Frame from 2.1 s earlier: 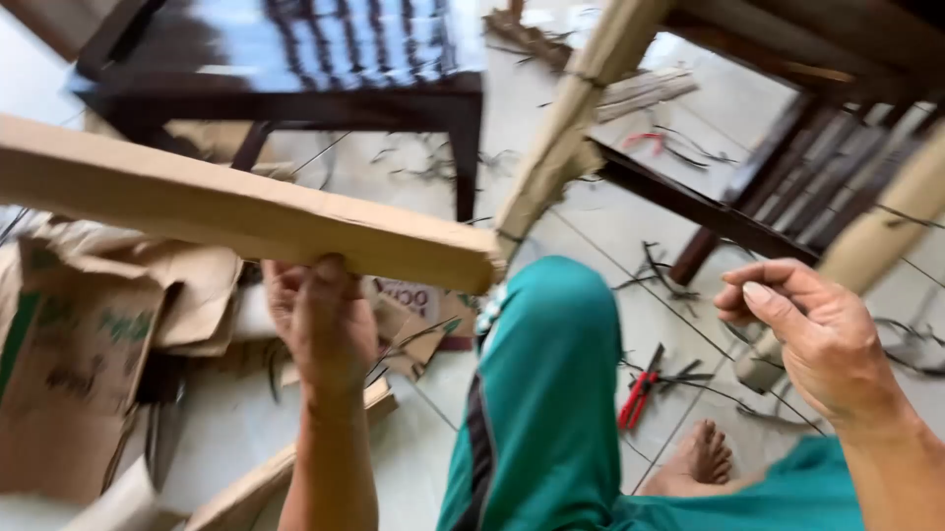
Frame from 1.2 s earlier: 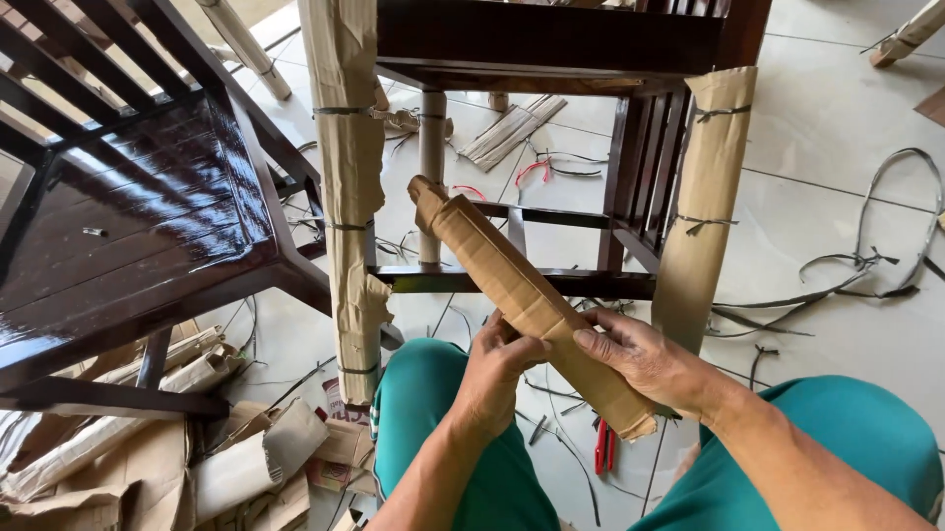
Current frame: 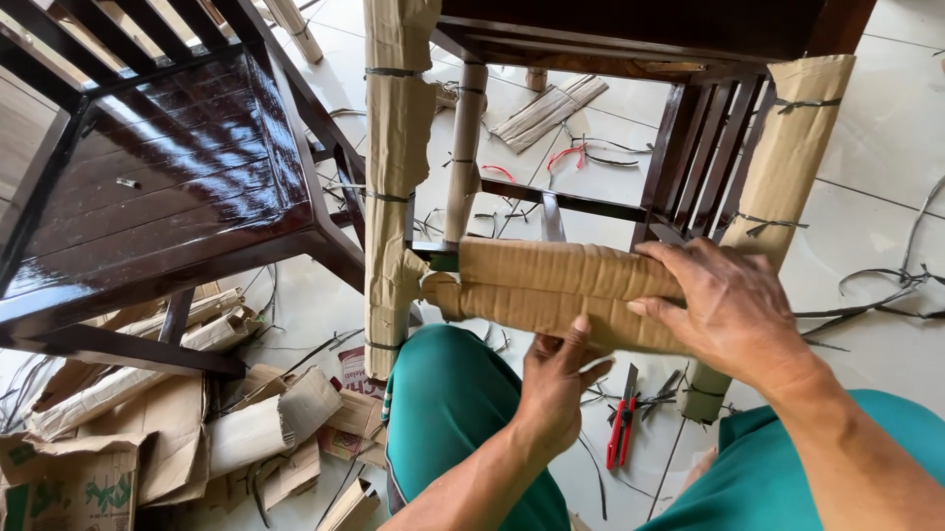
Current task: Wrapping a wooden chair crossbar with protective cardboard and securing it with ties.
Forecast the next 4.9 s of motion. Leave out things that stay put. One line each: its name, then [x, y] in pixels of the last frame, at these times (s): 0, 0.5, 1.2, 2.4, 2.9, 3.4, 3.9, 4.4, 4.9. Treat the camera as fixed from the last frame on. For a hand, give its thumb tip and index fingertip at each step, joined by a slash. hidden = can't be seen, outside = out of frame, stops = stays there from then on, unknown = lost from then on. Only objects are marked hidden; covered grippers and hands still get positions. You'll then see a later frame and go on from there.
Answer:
brown cardboard wrapping piece: [576, 295] [563, 266] [545, 259] [541, 258] [544, 258] [548, 258] [552, 260] stops
left hand: [581, 324]/[584, 325] [535, 274]/[525, 281] [534, 245]/[515, 256] [419, 261]/[429, 272] [432, 269]/[372, 255] [465, 248]/[468, 227] [492, 274]/[492, 234] [512, 273]/[516, 238] [512, 273]/[519, 243]
right hand: [636, 306]/[644, 244] [655, 251]/[630, 236] [605, 294]/[595, 233] [600, 296]/[597, 243] [595, 292]/[586, 250] [608, 297]/[593, 252] [605, 294]/[596, 257] [593, 294]/[590, 249] [594, 298]/[592, 257]

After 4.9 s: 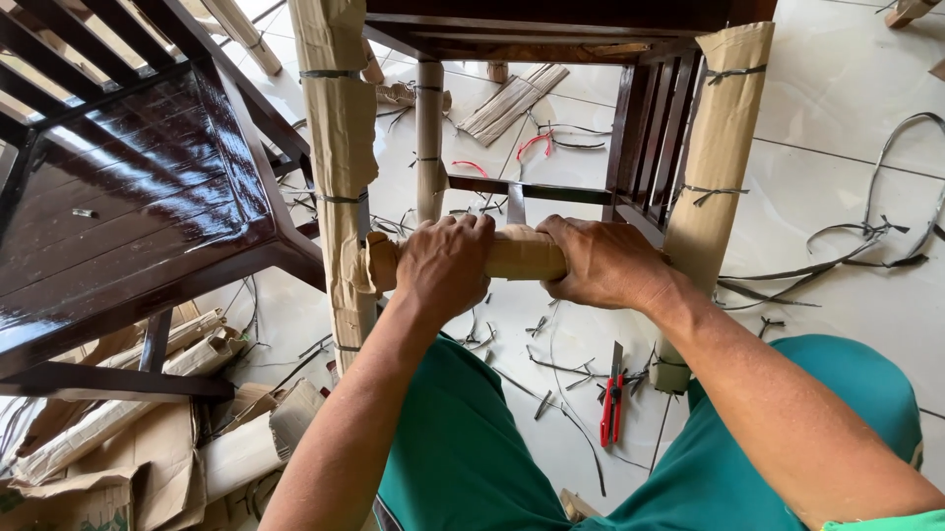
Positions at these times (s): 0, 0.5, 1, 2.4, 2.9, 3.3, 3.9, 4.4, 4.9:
left hand: [473, 267]/[478, 236] [484, 273]/[489, 228] [479, 274]/[487, 227] [477, 269]/[481, 231] [480, 278]/[487, 234] [474, 257]/[480, 232] [477, 263]/[485, 237] [495, 280]/[499, 213] [476, 261]/[481, 244]
right hand: [554, 285]/[549, 245] [540, 282]/[533, 229] [547, 282]/[545, 239] [536, 277]/[541, 237] [544, 284]/[543, 230] [539, 277]/[539, 239] [535, 284]/[538, 229] [534, 284]/[533, 196] [539, 274]/[533, 235]

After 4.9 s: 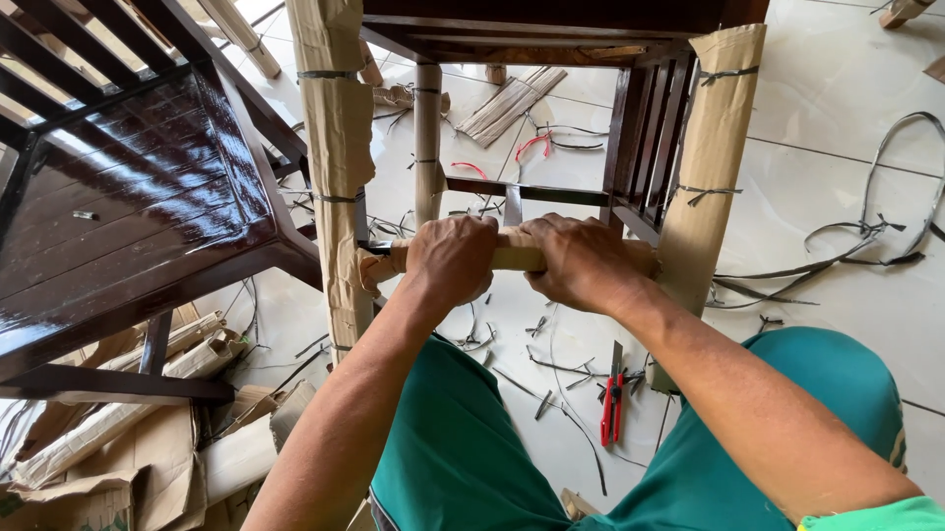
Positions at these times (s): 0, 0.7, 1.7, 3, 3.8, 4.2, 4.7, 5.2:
left hand: [475, 261]/[480, 243] [472, 251]/[472, 256] [471, 272]/[468, 251] [386, 268]/[407, 238] [458, 261]/[464, 237] [482, 251]/[489, 227] [490, 255]/[495, 232] [507, 272]/[510, 227]
right hand: [538, 274]/[531, 234] [542, 277]/[548, 247] [560, 283]/[565, 263] [546, 267]/[547, 242] [548, 267]/[551, 238] [541, 264]/[546, 236] [563, 262]/[572, 241] [562, 283]/[588, 249]

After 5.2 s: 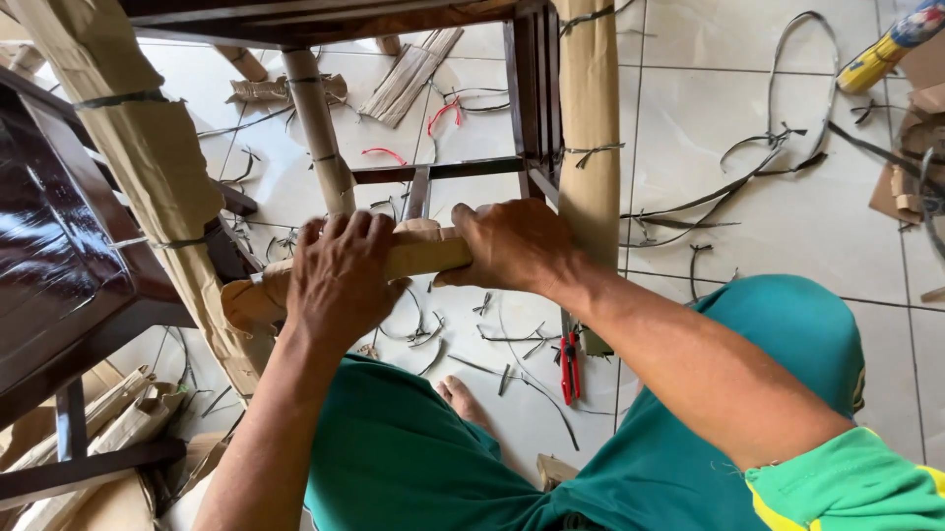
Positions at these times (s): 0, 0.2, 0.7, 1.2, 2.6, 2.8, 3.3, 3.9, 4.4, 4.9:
brown cardboard wrapping piece: [406, 255] [392, 262] [382, 260] [376, 263] [371, 259] [366, 262] [367, 263] [367, 264] [390, 260] [415, 252]
left hand: [397, 281]/[388, 234] [426, 276]/[427, 228] [436, 263]/[436, 237] [440, 258]/[437, 236] [454, 256]/[466, 202] [458, 258]/[472, 212] [464, 246]/[473, 225] [462, 257]/[470, 240] [480, 262]/[474, 244] [505, 258]/[484, 248]
right hand: [451, 282]/[471, 240] [454, 278]/[464, 238] [466, 270]/[472, 234] [465, 272]/[465, 222] [471, 250]/[462, 213] [480, 269]/[467, 224] [473, 298]/[473, 245] [545, 385]/[527, 370] [621, 362]/[610, 368] [644, 308]/[637, 322]

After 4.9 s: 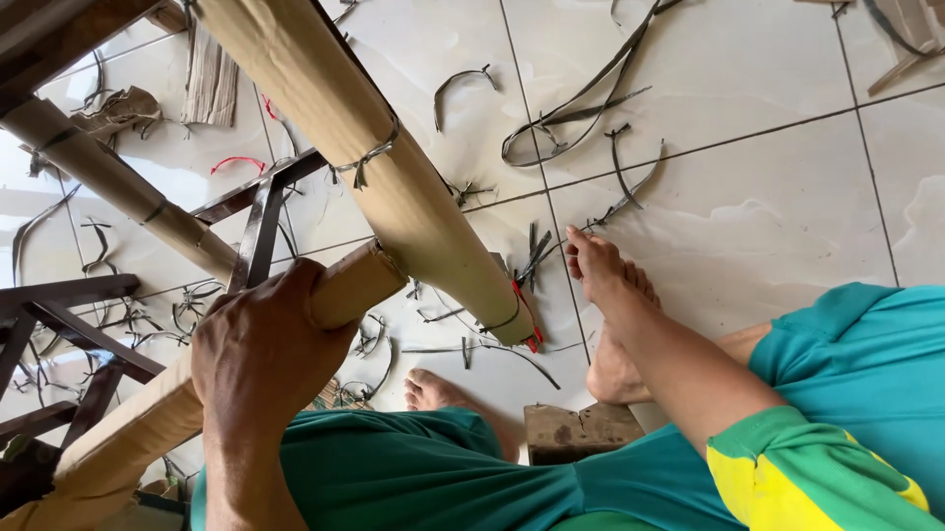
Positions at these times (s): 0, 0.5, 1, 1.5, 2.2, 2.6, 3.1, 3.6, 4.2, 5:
brown cardboard wrapping piece: [214, 361] [206, 383] [218, 388] [240, 356] [224, 372] [222, 379] [241, 382] [217, 400] stops
black plastic tie strip: [546, 254] [549, 246] [459, 410] [391, 368] [385, 373] [320, 324] [301, 309] [277, 297] [281, 269] [265, 295]
left hand: [347, 300]/[317, 297] [352, 345]/[328, 294] [361, 357]/[322, 330] [319, 267]/[331, 278] [300, 296]/[318, 291] [300, 297]/[316, 285] [326, 304]/[339, 295] [294, 333]/[311, 339] [299, 291]/[322, 316] [282, 290]/[313, 279]
right hand: [574, 228]/[571, 246] [592, 173]/[583, 165] [444, 385]/[442, 390] [369, 309]/[368, 320] [370, 339]/[360, 356] [310, 342]/[316, 360] [235, 260]/[262, 264] [226, 242]/[234, 228] [312, 309]/[319, 281] [268, 319]/[282, 332]

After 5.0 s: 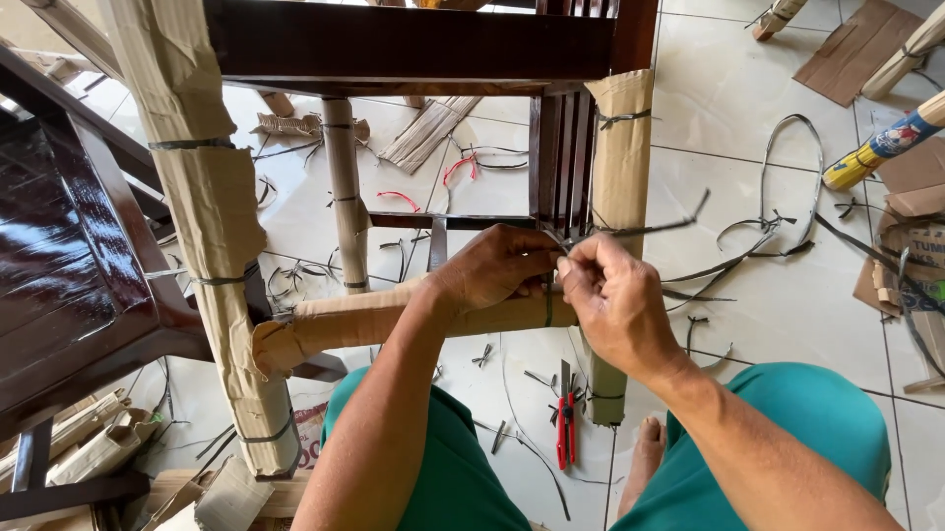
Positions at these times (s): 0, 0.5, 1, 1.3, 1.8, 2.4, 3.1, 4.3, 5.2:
left hand: [552, 258]/[563, 263] [549, 271]/[558, 259] [547, 269]/[551, 254] [543, 268]/[548, 252] [546, 267]/[550, 253] [544, 269]/[549, 255] [540, 267]/[549, 251] stops
right hand: [568, 263]/[567, 275] [537, 305]/[554, 312] [552, 298]/[560, 296] [549, 298]/[551, 298] [540, 284]/[563, 288] [546, 283]/[563, 298] [553, 284]/[566, 291] [550, 286]/[552, 286] [560, 287]/[552, 293]

